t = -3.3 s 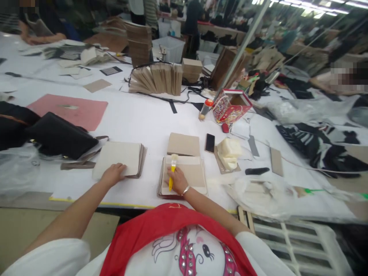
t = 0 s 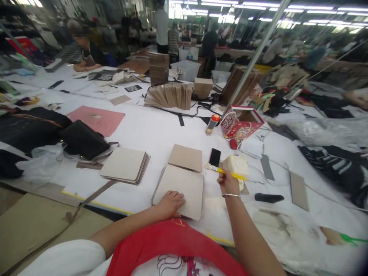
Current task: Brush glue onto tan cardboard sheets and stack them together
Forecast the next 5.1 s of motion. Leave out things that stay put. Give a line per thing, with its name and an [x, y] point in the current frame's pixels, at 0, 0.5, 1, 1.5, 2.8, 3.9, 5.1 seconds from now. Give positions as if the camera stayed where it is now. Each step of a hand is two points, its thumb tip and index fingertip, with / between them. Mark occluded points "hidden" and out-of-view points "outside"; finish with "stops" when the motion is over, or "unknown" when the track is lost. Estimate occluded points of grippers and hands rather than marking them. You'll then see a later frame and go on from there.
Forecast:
yellow-handled glue brush: [226, 172] [184, 151] [188, 142] [209, 159] [216, 165] [205, 197] [206, 195]
tan cardboard sheet: [186, 158] [186, 158] [186, 158] [186, 158] [185, 144] [180, 187] [180, 188]
left hand: [180, 218]/[185, 203] [191, 167]/[188, 164] [191, 165]/[187, 164] [187, 166]/[188, 161] [181, 150]/[178, 146] [158, 185]/[158, 187] [160, 186]/[159, 188]
right hand: [224, 168]/[222, 170] [182, 149]/[182, 151] [186, 141]/[186, 144] [207, 158]/[206, 160] [209, 165]/[210, 164] [199, 193]/[201, 193] [201, 194]/[203, 193]

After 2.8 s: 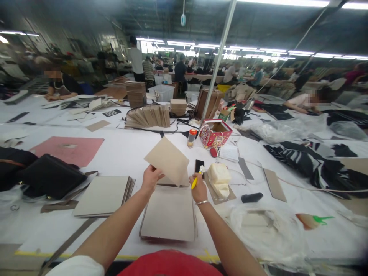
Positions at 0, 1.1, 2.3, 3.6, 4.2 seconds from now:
yellow-handled glue brush: [197, 177] [193, 212] [195, 210] [194, 197] [180, 221]
tan cardboard sheet: [168, 161] [170, 207] stops
left hand: [162, 168]/[160, 165] [144, 210]/[144, 213] [147, 211]/[146, 214] [158, 224]/[158, 212] [143, 229]/[144, 216]
right hand: [191, 177]/[192, 177] [187, 209]/[190, 208] [190, 210]/[191, 208] [189, 198]/[189, 194] [180, 233]/[179, 230]

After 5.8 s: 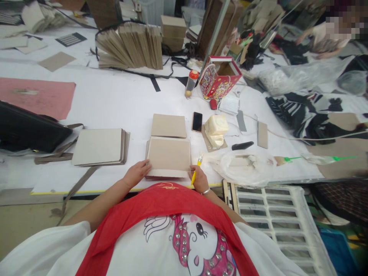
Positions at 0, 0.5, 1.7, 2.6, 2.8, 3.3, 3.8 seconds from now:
yellow-handled glue brush: [196, 172] [196, 171] [183, 163] [185, 163] [184, 163] [184, 163] [194, 155]
left hand: [149, 170]/[152, 168] [149, 170]/[152, 168] [147, 170]/[146, 168] [149, 163]/[147, 167] [150, 163]/[146, 167] [151, 164]/[146, 167] [150, 157]/[150, 154]
right hand: [191, 174]/[191, 168] [191, 172]/[190, 168] [179, 170]/[179, 168] [180, 170]/[180, 167] [180, 170]/[180, 166] [180, 170]/[180, 167] [188, 156]/[187, 149]

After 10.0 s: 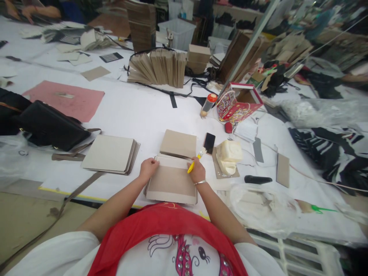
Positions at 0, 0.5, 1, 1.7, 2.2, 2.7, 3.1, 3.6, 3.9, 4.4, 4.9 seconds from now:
yellow-handled glue brush: [195, 161] [196, 166] [195, 172] [219, 180] [214, 155] [175, 132] [204, 135] [203, 158] [217, 161] [240, 166] [241, 164]
light gray rounded panel: [109, 153] [109, 153] [107, 157] [172, 181] [175, 184] stops
left hand: [158, 162]/[157, 166] [164, 171]/[167, 164] [113, 178]/[111, 170] [181, 207]/[183, 206] [181, 166]/[181, 162] [187, 154]/[184, 152] [185, 153]/[182, 152] [179, 155]/[183, 150] stops
right hand: [190, 164]/[192, 160] [189, 168]/[189, 163] [188, 175]/[188, 169] [211, 178]/[213, 174] [216, 152]/[210, 150] [171, 131]/[172, 135] [201, 133]/[199, 136] [199, 158]/[197, 157] unknown

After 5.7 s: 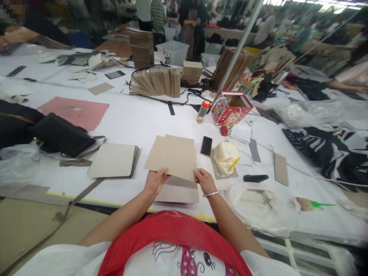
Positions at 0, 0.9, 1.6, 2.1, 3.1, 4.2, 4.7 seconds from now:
tan cardboard sheet: [171, 157] [174, 177] [174, 178] [174, 177] [172, 177] [173, 177] [176, 177]
left hand: [165, 167]/[164, 163] [153, 180]/[151, 186] [155, 180]/[152, 186] [154, 180]/[152, 185] [155, 179]/[151, 180] [156, 182]/[149, 183] [162, 187]/[163, 179]
right hand: [195, 171]/[195, 176] [195, 184]/[196, 190] [194, 183]/[197, 189] [194, 183]/[196, 189] [194, 184]/[196, 190] [194, 183]/[198, 187] [164, 177]/[162, 168]

